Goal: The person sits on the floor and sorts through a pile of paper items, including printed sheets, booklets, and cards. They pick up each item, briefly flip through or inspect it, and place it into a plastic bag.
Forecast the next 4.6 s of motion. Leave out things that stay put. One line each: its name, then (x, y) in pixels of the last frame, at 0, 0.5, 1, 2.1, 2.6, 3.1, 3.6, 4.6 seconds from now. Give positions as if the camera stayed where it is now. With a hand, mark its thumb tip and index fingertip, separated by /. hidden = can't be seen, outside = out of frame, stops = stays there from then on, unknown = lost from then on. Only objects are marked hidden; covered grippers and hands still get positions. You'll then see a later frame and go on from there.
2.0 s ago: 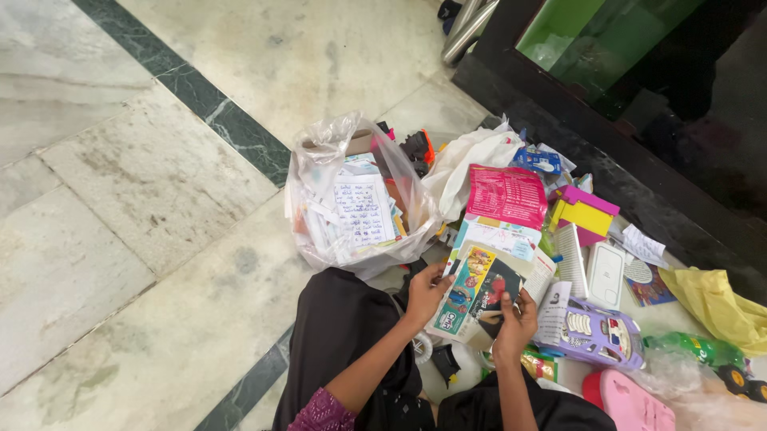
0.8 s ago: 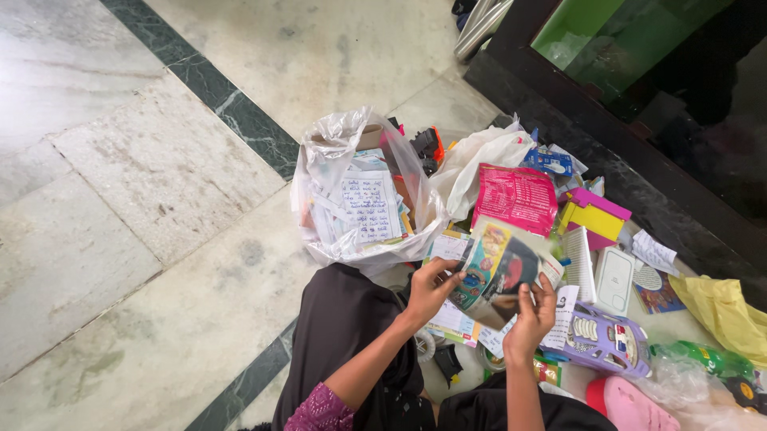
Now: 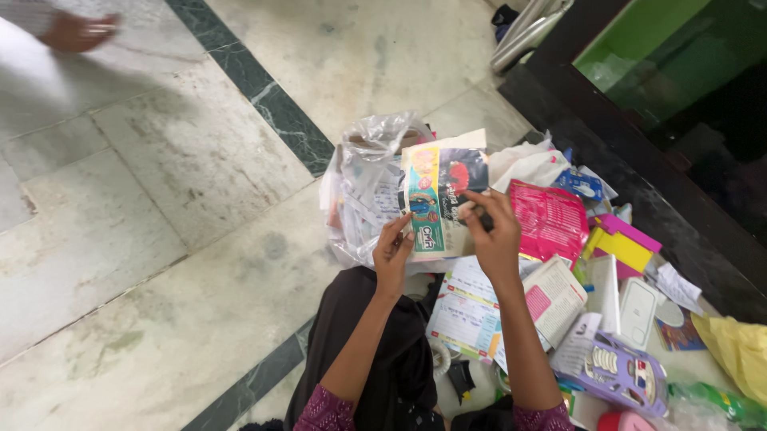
folded newspaper with teal and black advert: (446, 198) (412, 190) (400, 192) (402, 204) (402, 204) (402, 204) (402, 204) hidden
colourful school diary page: (469, 309) (469, 309) (469, 309) (469, 309) (448, 299) (454, 305) (460, 306) (440, 233)
left hand: (414, 238)/(409, 217) (405, 230)/(392, 209) (399, 233)/(390, 212) (474, 286)/(486, 274) (441, 301)/(430, 272) (446, 304)/(443, 281) (460, 305)/(459, 285) (425, 251)/(413, 219)
right hand: (467, 214)/(469, 195) (422, 216)/(413, 196) (396, 219)/(406, 193) (509, 303)/(514, 287) (498, 337)/(503, 324) (488, 336)/(500, 323) (492, 341)/(499, 324) (504, 251)/(502, 237)

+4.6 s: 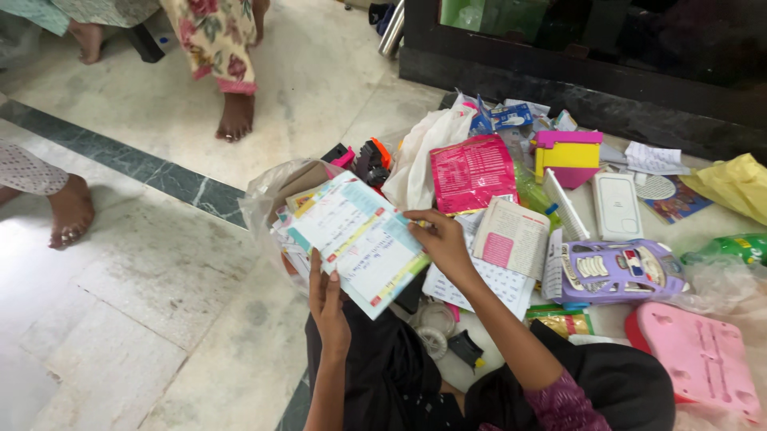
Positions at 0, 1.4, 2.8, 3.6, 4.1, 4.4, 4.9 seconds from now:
colourful school diary page: (357, 243) (309, 223) (313, 235) stops
newspaper piece with pink text box: (512, 237) (512, 237) (512, 237) (512, 241) (515, 241) (513, 241) (478, 265)
left hand: (334, 275)/(316, 251) (330, 266)/(321, 241) (468, 269)/(467, 254) (495, 275)/(491, 269) (506, 272)/(506, 270) (497, 272)/(498, 273) (442, 269)/(443, 263)
right hand: (410, 228)/(404, 216) (331, 266)/(319, 243) (518, 288)/(516, 278) (528, 283)/(525, 274) (522, 284)/(518, 276) (528, 279)/(523, 272) (520, 279)/(523, 268)

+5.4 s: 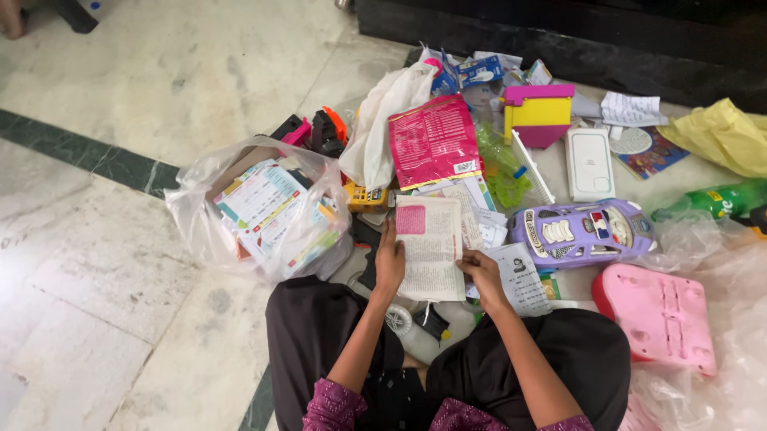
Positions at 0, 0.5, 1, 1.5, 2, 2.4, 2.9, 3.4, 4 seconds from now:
newspaper piece with pink text box: (429, 248) (437, 234) (441, 231) (438, 234) (436, 233) (442, 230) (439, 229) (427, 224) (350, 180)
newspaper piece with couple and pink heart: hidden hidden hidden hidden hidden hidden hidden (445, 137) (450, 184)
left hand: (400, 243)/(392, 218) (399, 247)/(399, 231) (403, 245)/(397, 231) (395, 244)/(394, 226) (393, 242)/(381, 228) (409, 244)/(401, 229) (400, 237)/(399, 223) (379, 230)/(380, 214) (306, 225)/(300, 202)
right hand: (459, 262)/(456, 255) (462, 260)/(464, 254) (464, 259)/(466, 253) (461, 255)/(461, 253) (459, 255)/(461, 252) (459, 255)/(461, 253) (473, 248)/(466, 244) (499, 224)/(486, 218) (406, 202)/(410, 198)

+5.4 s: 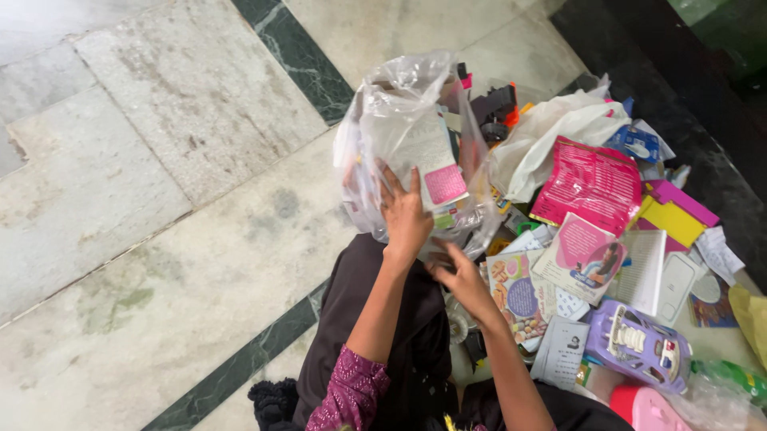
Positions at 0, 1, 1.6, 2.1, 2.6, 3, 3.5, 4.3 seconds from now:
newspaper piece with couple and pink heart: (581, 257) (581, 257) (589, 278) (586, 278) (576, 275) (565, 281) (571, 286) (607, 288)
left hand: (427, 214)/(414, 170) (515, 282)/(523, 270) (508, 285)/(508, 275) (520, 278)/(510, 261) (522, 279)/(518, 266) (526, 277)/(526, 275) (519, 273)/(524, 271) (529, 265)/(529, 251)
right hand: (430, 264)/(432, 236) (590, 328)/(594, 316) (590, 308)/(612, 299) (594, 295)/(617, 289) (595, 289)/(605, 288) (571, 287)/(605, 284) (596, 298)/(619, 294) (630, 318)/(636, 315)

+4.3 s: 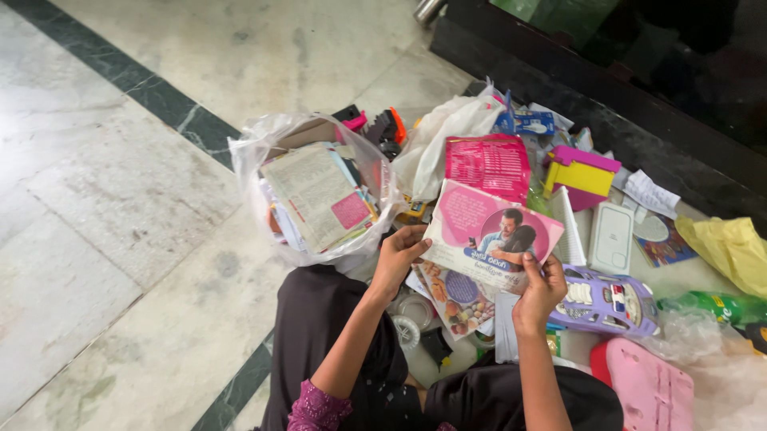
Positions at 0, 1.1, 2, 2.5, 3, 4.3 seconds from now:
newspaper piece with couple and pink heart: (491, 237) (334, 200) (317, 180) (312, 177) (313, 193) (313, 193)
newspaper piece with food pictures and purple circle: (459, 293) (459, 293) (459, 293) (459, 293) (459, 293) (464, 269)
left hand: (428, 241)/(429, 230) (308, 216)/(288, 202) (329, 212)/(301, 194) (345, 204)/(327, 179) (417, 243)/(414, 229) (431, 279)/(422, 271)
right hand: (527, 257)/(532, 253) (361, 193)/(358, 179) (341, 222)/(337, 204) (414, 227)/(413, 214) (466, 270)/(466, 258) (481, 283)/(480, 277)

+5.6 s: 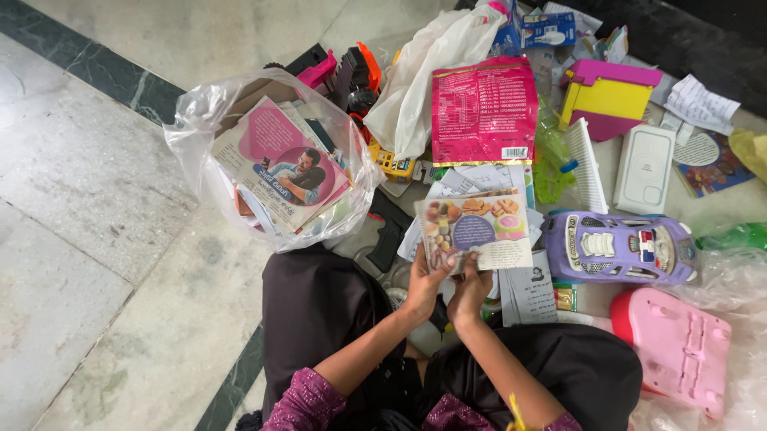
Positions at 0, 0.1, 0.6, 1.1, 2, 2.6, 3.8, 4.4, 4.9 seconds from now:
newspaper piece with food pictures and purple circle: (475, 232) (476, 233) (462, 232) (473, 240) (401, 201) (346, 187) (318, 178) (307, 172) (309, 170)
left hand: (451, 263)/(434, 237) (445, 256)/(441, 237) (427, 251)/(433, 241) (425, 255)/(432, 247) (343, 224)/(340, 206) (298, 216)/(290, 201) (304, 213)/(277, 199) (308, 206)/(288, 188) (315, 205)/(295, 188)
right hand: (473, 254)/(474, 245) (473, 255)/(474, 246) (517, 250)/(515, 237) (519, 251)/(520, 240) (453, 208)/(451, 199) (388, 187)/(391, 190) (352, 180)/(358, 177) (339, 185)/(347, 169) (345, 202)/(355, 172)

